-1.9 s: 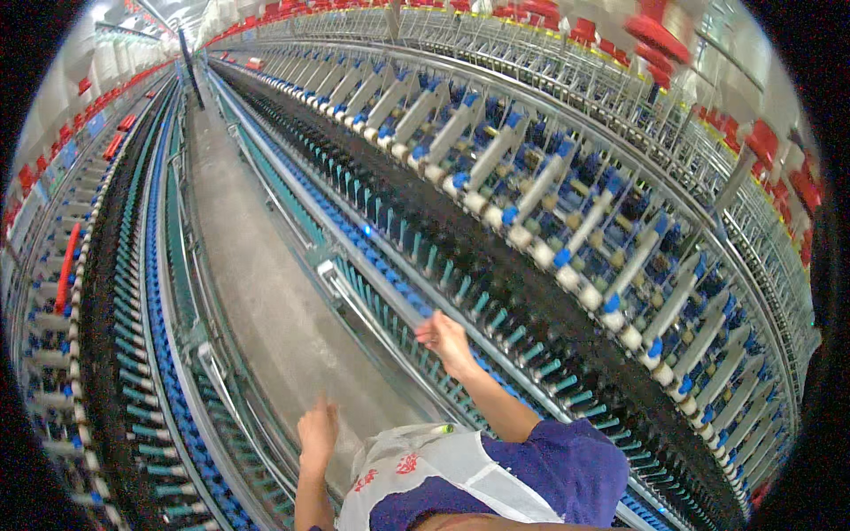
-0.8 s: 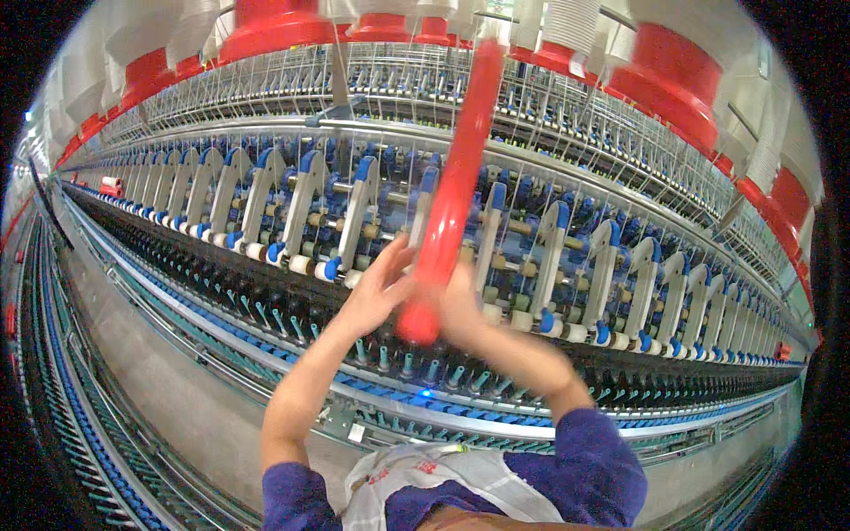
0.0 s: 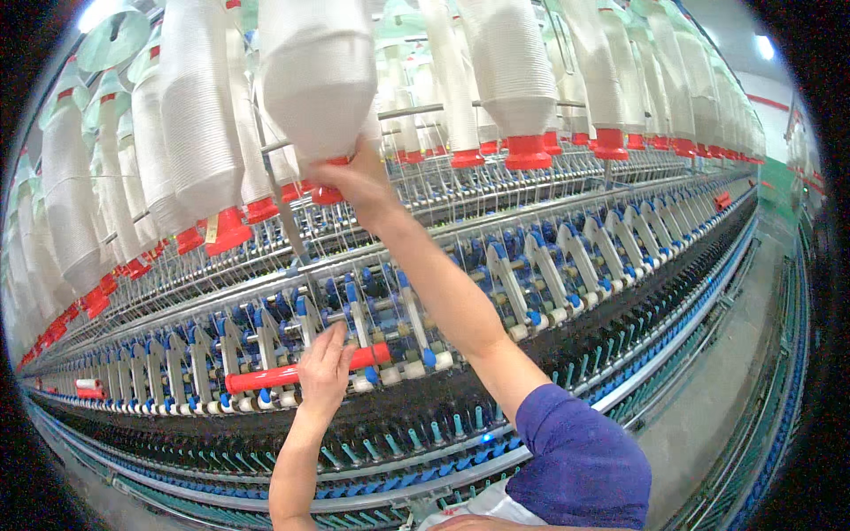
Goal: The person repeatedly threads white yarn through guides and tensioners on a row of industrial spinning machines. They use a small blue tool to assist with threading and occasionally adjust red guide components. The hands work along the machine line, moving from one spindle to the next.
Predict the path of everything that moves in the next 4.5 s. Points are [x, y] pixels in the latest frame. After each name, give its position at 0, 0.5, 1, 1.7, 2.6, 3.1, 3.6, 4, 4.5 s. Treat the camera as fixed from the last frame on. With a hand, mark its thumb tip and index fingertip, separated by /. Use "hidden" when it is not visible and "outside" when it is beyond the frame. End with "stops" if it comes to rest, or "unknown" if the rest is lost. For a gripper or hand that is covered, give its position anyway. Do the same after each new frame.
full white roving bobbin with red core: [319, 82] [350, 134] [448, 348] [411, 110] [427, 129] [427, 129] hidden hidden hidden
white roving strand: hidden hidden [492, 272] [438, 200] [424, 213] [421, 254] [441, 266] [455, 283] [434, 280]
left hand: [350, 349]/[340, 328] [375, 220]/[347, 177] [482, 231]/[487, 227] [459, 251]/[461, 260] [442, 254]/[429, 236] [438, 282]/[425, 272] [443, 268]/[448, 270] [446, 279]/[446, 288] [447, 309]/[442, 313]
right hand: [310, 161]/[328, 129] [350, 257]/[365, 214] [483, 405]/[493, 383] [410, 182]/[411, 177] [410, 189]/[408, 197] [407, 229]/[429, 242] [448, 255]/[446, 254] [474, 287]/[474, 304] [504, 317]/[497, 336]

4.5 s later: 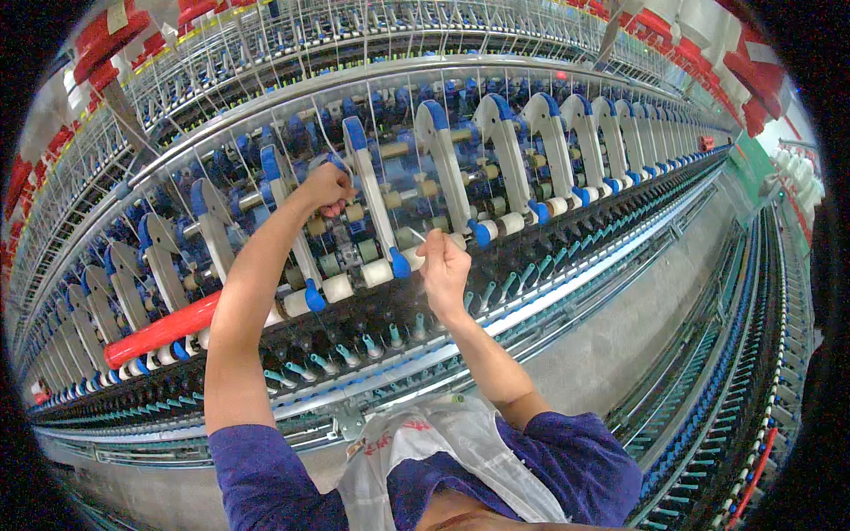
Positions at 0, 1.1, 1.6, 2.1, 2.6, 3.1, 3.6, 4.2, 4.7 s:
white roving strand: [333, 150] [319, 207] stops
teal spindle bobbin with white yarn: hidden hidden hidden [397, 335] [397, 335] [396, 328] [370, 343] [380, 380] [353, 411]
left hand: [352, 190]/[346, 196] [358, 392]/[355, 390] [401, 455]/[404, 451] [427, 375]/[422, 381] [425, 403]/[422, 409] [403, 325]/[395, 320] [362, 340]/[374, 326] [379, 351]/[392, 357] [370, 410]/[362, 399]
right hand: [435, 230]/[422, 255] [349, 263]/[346, 252] outside [381, 89]/[384, 76] [400, 383]/[399, 377] [410, 366]/[408, 363] [428, 352]/[417, 357] [389, 347]/[394, 350] [424, 323]/[423, 323]

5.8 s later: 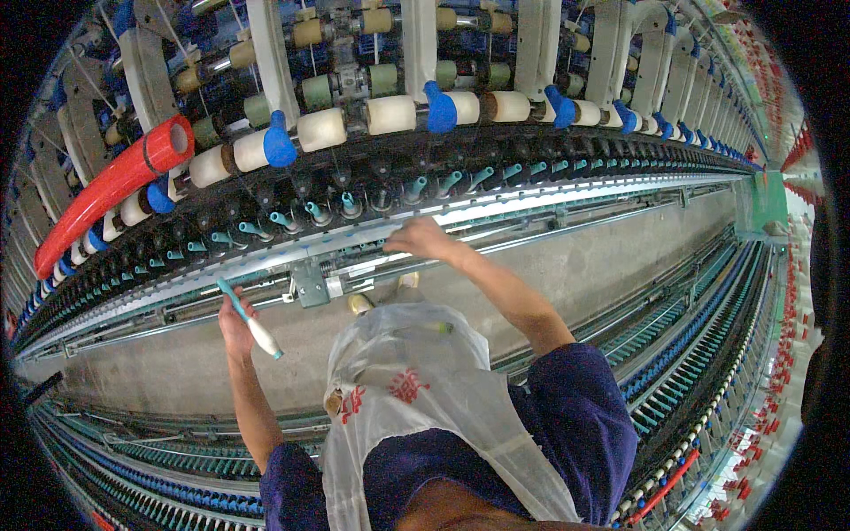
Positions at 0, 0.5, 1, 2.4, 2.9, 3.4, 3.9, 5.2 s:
teal spindle bobbin with white yarn: [250, 319] [268, 306] [272, 283] [381, 196] [381, 196] hidden hidden hidden
left hand: [227, 293]/[239, 289] [266, 286]/[271, 282] [268, 277]/[263, 265] [389, 239]/[385, 238] [406, 252]/[405, 256] [428, 185]/[427, 172] [498, 272]/[495, 272] [689, 221]/[686, 221]
right hand: [388, 239]/[382, 219] [390, 223]/[387, 209] [396, 226]/[393, 218] [377, 164]/[369, 176] [405, 211]/[408, 217] [394, 72]/[401, 65] [534, 292]/[538, 282] [669, 223]/[667, 221]

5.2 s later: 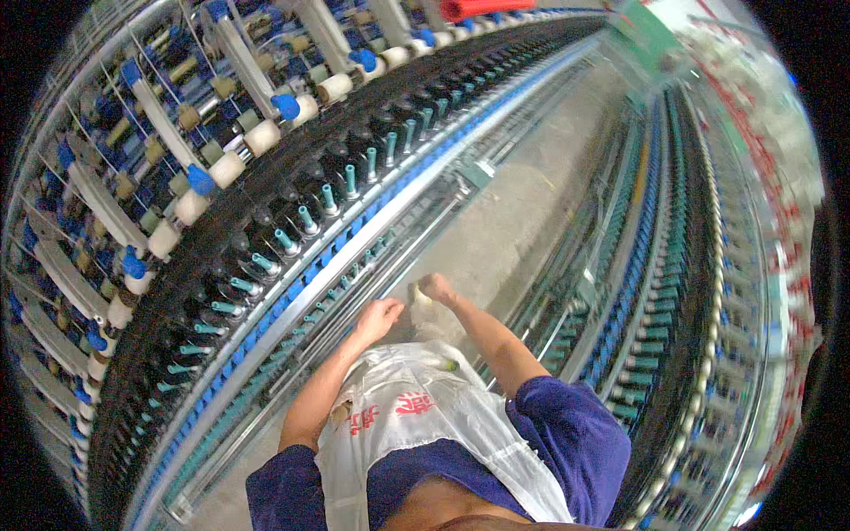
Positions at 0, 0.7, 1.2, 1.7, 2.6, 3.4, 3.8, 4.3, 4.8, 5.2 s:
teal spindle bobbin with white yarn: hidden [346, 194] [359, 169] [353, 167] [295, 358] [299, 349] [295, 354] [299, 358] [280, 313] [352, 177]
left hand: [399, 306]/[399, 305] [358, 200]/[343, 199] [315, 155]/[323, 143] [355, 169]/[346, 157] [306, 343]/[295, 343] [286, 329]/[287, 327] [277, 337]/[277, 333] [285, 338]/[283, 335] [285, 302]/[279, 299] [355, 181]/[342, 181]
right hand: [419, 290]/[417, 285] [361, 264]/[358, 263] [410, 185]/[399, 163] [376, 165]/[364, 169] [391, 196]/[375, 195] [363, 216]/[352, 205] [346, 218]/[341, 201] [373, 222]/[366, 216] [362, 201]/[357, 193] [342, 128]/[341, 148]

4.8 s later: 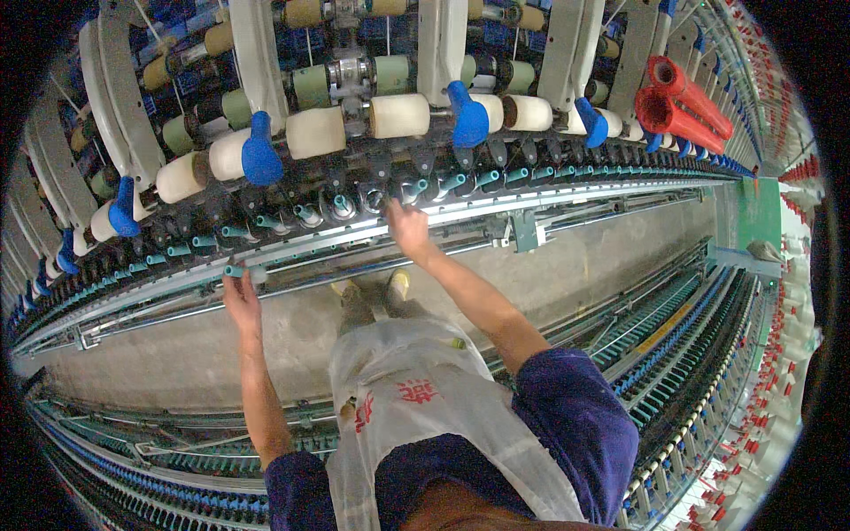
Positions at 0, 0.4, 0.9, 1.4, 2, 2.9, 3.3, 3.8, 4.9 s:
teal spindle bobbin with white yarn: [240, 275] [391, 189] [344, 205] [344, 205] hidden hidden hidden hidden hidden
left hand: [248, 274]/[245, 266] [391, 194]/[379, 182] [369, 234]/[372, 239] [418, 206]/[414, 186] [244, 377]/[245, 367] [128, 433]/[130, 431] [75, 420]/[76, 418] [63, 409]/[65, 408] unknown
right hand: [389, 211]/[389, 199] [392, 164]/[380, 181] [423, 176]/[405, 187] [412, 195]/[409, 167] [403, 234]/[403, 219] [92, 376]/[92, 370] [66, 416]/[66, 413] [49, 406]/[51, 408] unknown

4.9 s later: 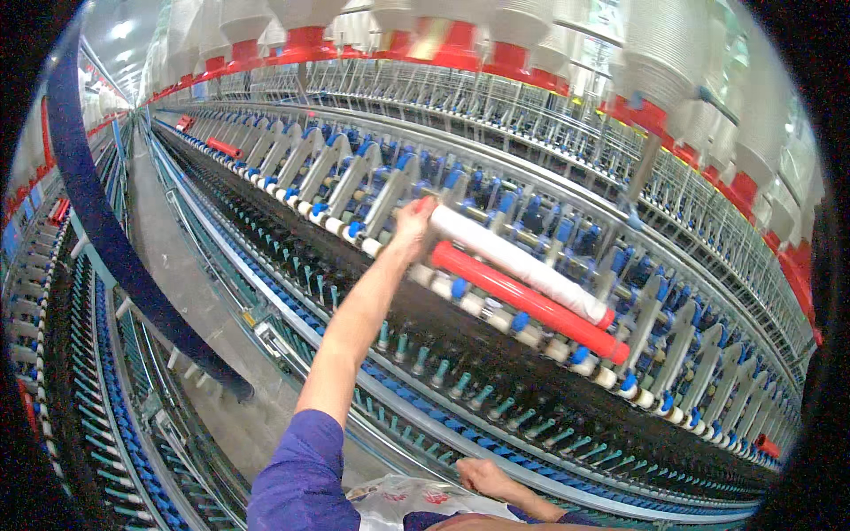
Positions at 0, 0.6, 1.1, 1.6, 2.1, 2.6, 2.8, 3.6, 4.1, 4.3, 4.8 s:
red roving tube: [518, 262] [244, 309] [217, 252] [193, 236] [158, 244] [178, 183] [218, 137] [226, 135] stops
wad of white waste roving: hidden hidden hidden [197, 212] [173, 261] [166, 254] [163, 251] hidden hidden hidden hidden
red tube wrapped in white roving: [181, 126] [181, 126] [181, 126] [181, 126] [181, 126] [181, 126] [181, 126] [181, 126] [181, 126] [181, 126] [157, 121]
left hand: [427, 198]/[424, 199] [222, 224]/[230, 219] [208, 203]/[212, 197] [194, 207]/[198, 212] [168, 253]/[171, 257] [170, 247]/[171, 250] [163, 250]/[169, 250] [160, 245]/[163, 248] [165, 150]/[167, 153] [174, 133]/[177, 135] [153, 124]/[161, 120]
right hand: [457, 467]/[457, 478] [278, 295]/[278, 287] [212, 207]/[211, 201] [194, 228]/[194, 225] [179, 259]/[178, 260] [165, 202]/[170, 200] [204, 155]/[211, 150] [167, 179]/[168, 182] [179, 148]/[181, 140] [186, 130]/[187, 118] [195, 124]/[198, 111]

